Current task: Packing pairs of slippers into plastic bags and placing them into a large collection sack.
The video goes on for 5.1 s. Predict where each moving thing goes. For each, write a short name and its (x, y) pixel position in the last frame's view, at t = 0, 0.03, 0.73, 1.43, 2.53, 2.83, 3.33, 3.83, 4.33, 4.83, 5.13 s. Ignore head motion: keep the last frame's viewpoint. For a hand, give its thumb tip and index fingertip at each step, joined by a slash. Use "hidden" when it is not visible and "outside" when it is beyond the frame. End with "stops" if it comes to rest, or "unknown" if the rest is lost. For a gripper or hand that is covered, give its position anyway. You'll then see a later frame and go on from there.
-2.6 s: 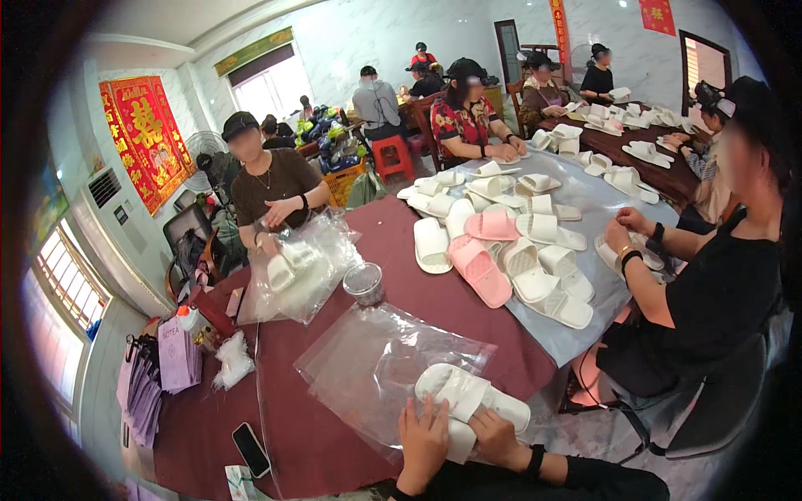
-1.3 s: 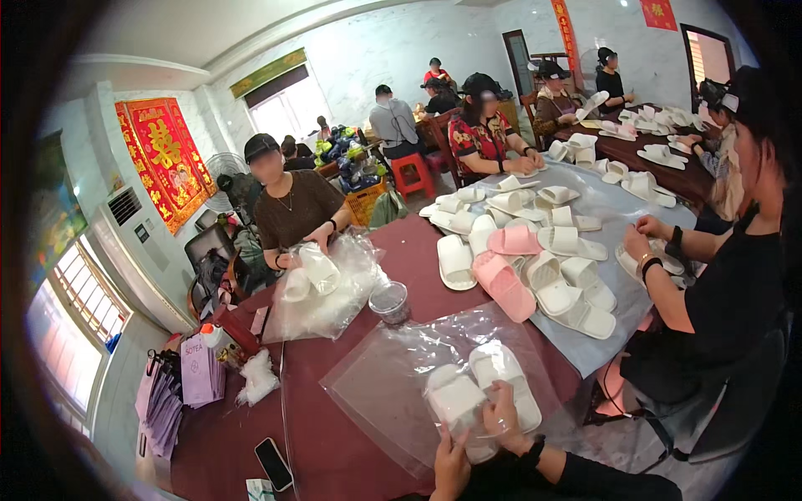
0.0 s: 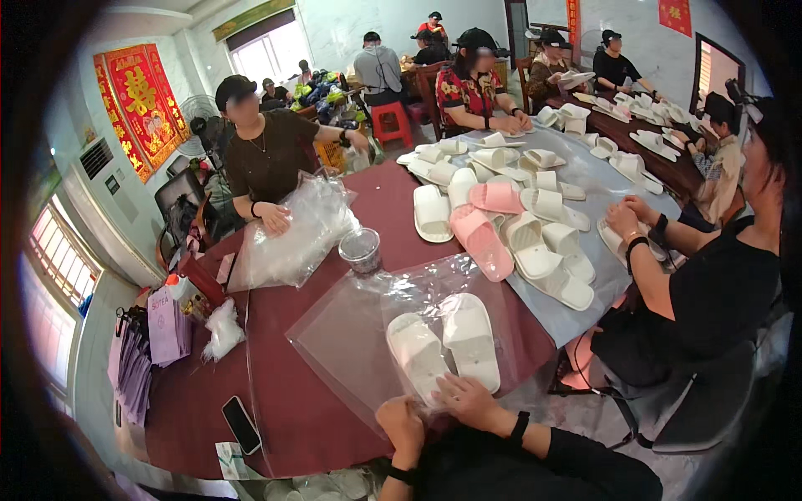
pair of white slippers: (444, 349) (444, 350) (439, 345) (377, 424) outside outside outside (307, 500) (307, 500) hidden hidden
clear plastic bag: (432, 336) (431, 337) (439, 343) (364, 402) outside outside outside outside outside hidden hidden
clear plastic bag: (351, 341) (351, 341) (351, 341) (351, 341) (351, 341) (351, 341) (351, 341) (351, 341) (351, 341) (390, 350) (387, 345)
left hand: (411, 406)/(406, 397) (413, 407)/(410, 399) (382, 405)/(385, 404) (233, 412)/(242, 417) outside outside outside outside (390, 456)/(373, 435) (415, 421)/(397, 399) (396, 421)/(382, 400)
right hand: (448, 405)/(433, 393) (448, 405)/(433, 392) (472, 426)/(466, 387) (467, 333)/(478, 321) outside outside/(368, 489) (386, 488)/(368, 488) (394, 491)/(397, 490) (392, 429)/(391, 425) (461, 393)/(457, 363) (466, 394)/(465, 366)

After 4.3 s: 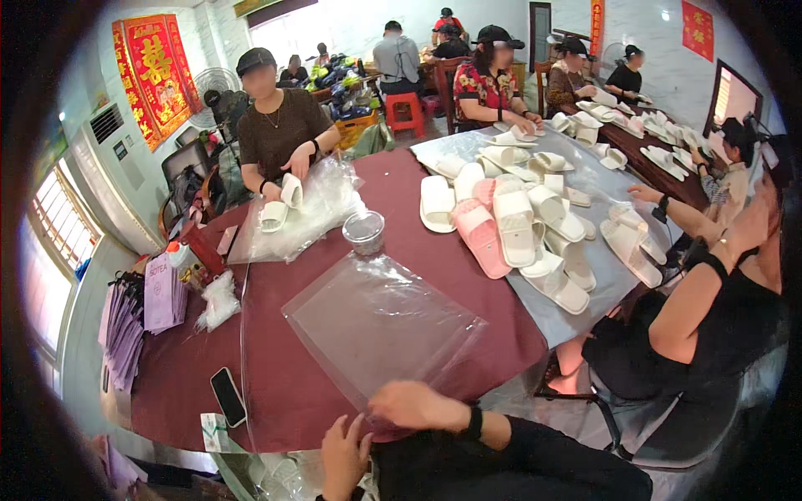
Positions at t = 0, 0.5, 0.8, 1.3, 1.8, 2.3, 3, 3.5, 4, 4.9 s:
pair of white slippers: (529, 218) (529, 218) (529, 218) (529, 218) (530, 218) (483, 268) (465, 297) (465, 297) (465, 297) (455, 312)
small round clear plastic container: (363, 233) (363, 233) (363, 233) (363, 233) (363, 233) (363, 233) (363, 233) (370, 234) (380, 247) (396, 253)
left hand: (376, 440)/(361, 417) (404, 408)/(389, 384) (385, 406)/(374, 383) (410, 406)/(403, 382) (408, 412)/(401, 389) (420, 410)/(406, 385) (412, 415)/(401, 388) (402, 410)/(393, 387) (412, 423)/(402, 393) (409, 418)/(410, 400)
right hand: (381, 413)/(381, 408) (453, 384)/(452, 354) (458, 386)/(460, 357) (520, 245)/(524, 225) (520, 214)/(521, 211) (480, 286)/(475, 266) (370, 264)/(374, 226) (367, 257)/(374, 237) (398, 276)/(391, 253) (444, 330)/(438, 320)

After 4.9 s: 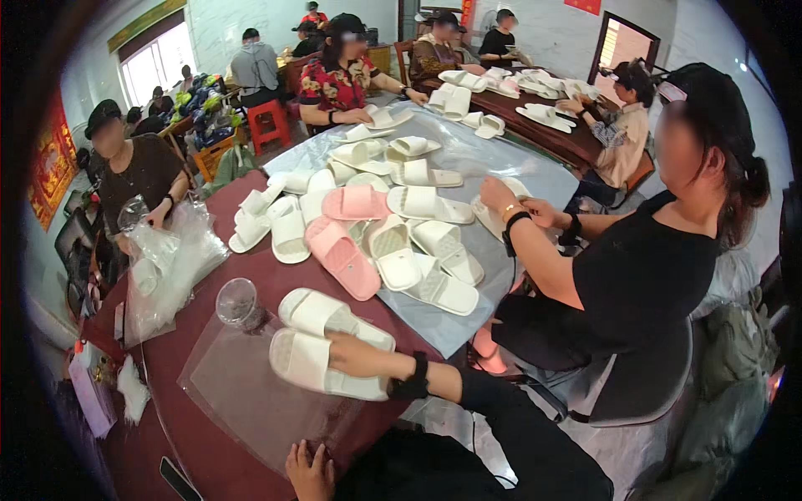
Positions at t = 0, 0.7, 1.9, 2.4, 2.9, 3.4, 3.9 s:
pair of white slippers: (332, 344) (347, 397) (375, 453) (353, 423) (350, 420) (326, 405) (313, 404)
clear plastic bag: (266, 391) (266, 391) (265, 379) (263, 387) (280, 385) (292, 390) (281, 397)
left hand: (331, 461)/(323, 445) (314, 457)/(306, 438) (302, 445)/(297, 433) (312, 450)/(306, 432) (352, 457)/(348, 436) (366, 461)/(364, 443) (323, 467)/(312, 459)
right hand: (327, 367)/(319, 356) (376, 430)/(351, 404) (402, 470)/(378, 459) (364, 457)/(354, 438) (361, 452)/(356, 437) (337, 437)/(330, 423) (319, 427)/(316, 414)

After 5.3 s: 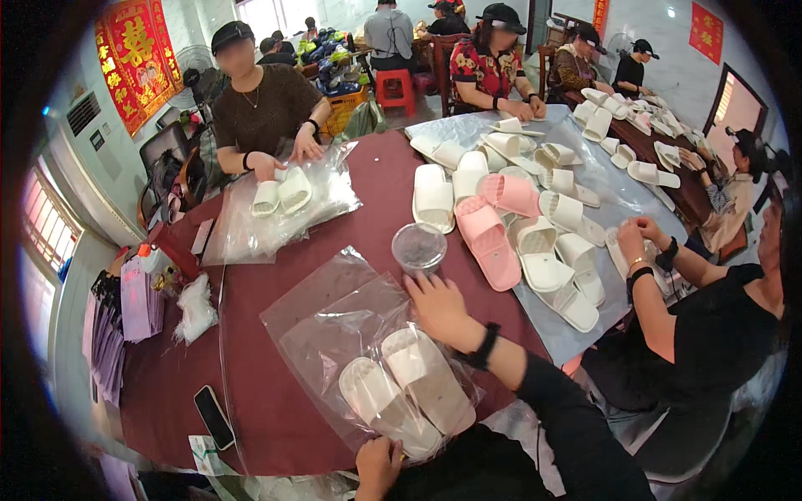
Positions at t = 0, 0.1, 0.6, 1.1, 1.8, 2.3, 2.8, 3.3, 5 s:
pair of white slippers: (407, 392) (407, 392) (401, 390) (410, 395) (360, 483) outside outside outside hidden
clear plastic bag: (386, 363) (382, 366) (381, 366) (401, 365) (358, 499) outside hidden outside hidden
pair of white slippers: hidden hidden hidden hidden hidden hidden (520, 285) (520, 285) (543, 247)
clear plastic bag: (313, 313) (313, 313) (313, 313) (313, 313) (313, 313) (313, 313) (313, 313) (313, 313) (392, 366)
left hand: (401, 443)/(391, 449) (398, 448)/(387, 455) (397, 445)/(386, 451) (348, 418)/(347, 428) (243, 462)/(255, 484) (185, 473)/(203, 485) unknown
right hand: (414, 307)/(407, 277) (438, 354)/(447, 335) (450, 404)/(451, 375) (455, 365)/(455, 373) (438, 376)/(457, 394) (433, 413)/(447, 425) outside (301, 482)/(301, 491) (530, 248)/(528, 238)

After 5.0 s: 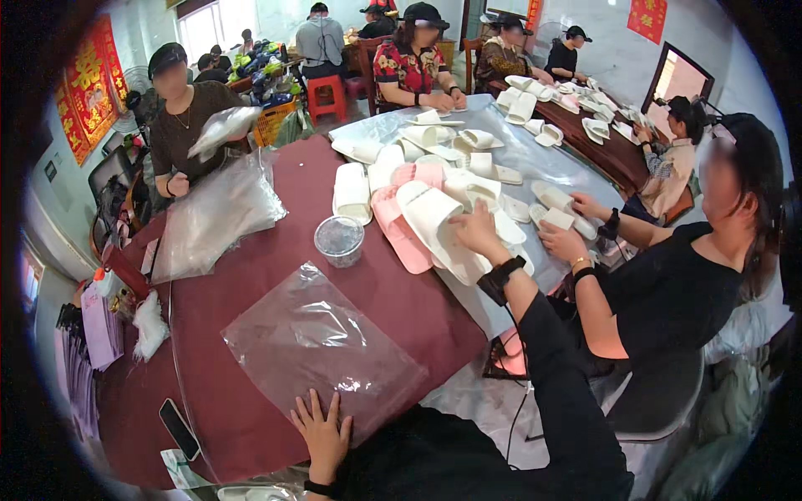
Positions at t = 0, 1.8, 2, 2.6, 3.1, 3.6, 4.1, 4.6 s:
pair of white slippers: (454, 223) (404, 442) (398, 413) (377, 391) (374, 394) (342, 376) (346, 373) (323, 371)
clear plastic bag: (323, 353) (292, 350) (293, 353) (264, 376) (279, 367) (297, 353) (327, 340) (314, 355)
left hand: (350, 420)/(337, 397) (333, 396)/(318, 376) (344, 404)/(325, 382) (364, 410)/(341, 388) (360, 411)/(361, 382) (374, 434)/(382, 414) (333, 428)/(313, 407) (307, 423)/(286, 413)
right hand: (453, 229)/(451, 221) (440, 442)/(423, 437) (430, 424)/(418, 418) (400, 429)/(393, 419) (392, 432)/(383, 417) (358, 417)/(360, 404) (340, 389)/(344, 378) (360, 409)/(352, 370)

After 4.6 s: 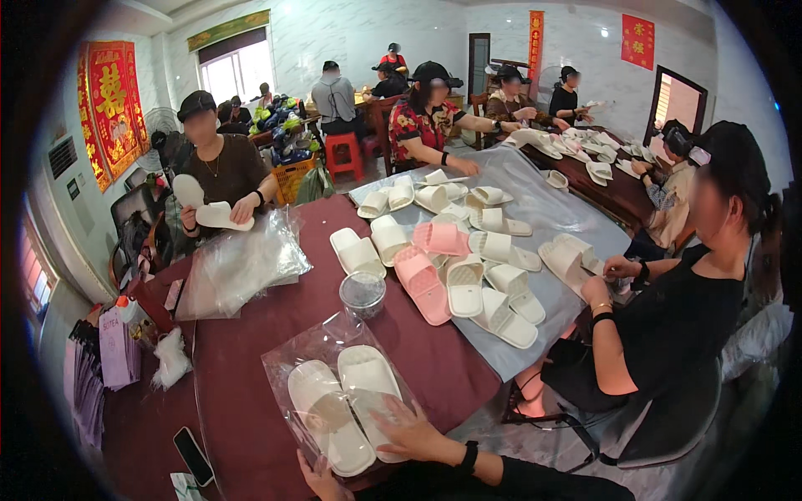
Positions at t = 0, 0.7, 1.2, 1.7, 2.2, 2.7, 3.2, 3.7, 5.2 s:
pair of white slippers: (348, 406) (357, 404) (360, 398) (350, 396) (349, 396) (344, 392) (344, 387) (345, 382) (355, 399)
left hand: (327, 457)/(306, 447) (347, 463)/(329, 446) (376, 454)/(372, 442) (373, 452)/(374, 445) (375, 454)/(375, 449) (376, 454)/(370, 444) (376, 453)/(375, 445) (371, 455)/(375, 450) (339, 473)/(341, 472)
right hand: (380, 447)/(374, 411) (401, 461)/(384, 435) (406, 451)/(385, 436) (411, 431)/(394, 417) (415, 428)/(394, 414) (380, 455)/(364, 440) (361, 448)/(349, 430) (357, 441)/(360, 429) (434, 415)/(431, 418)

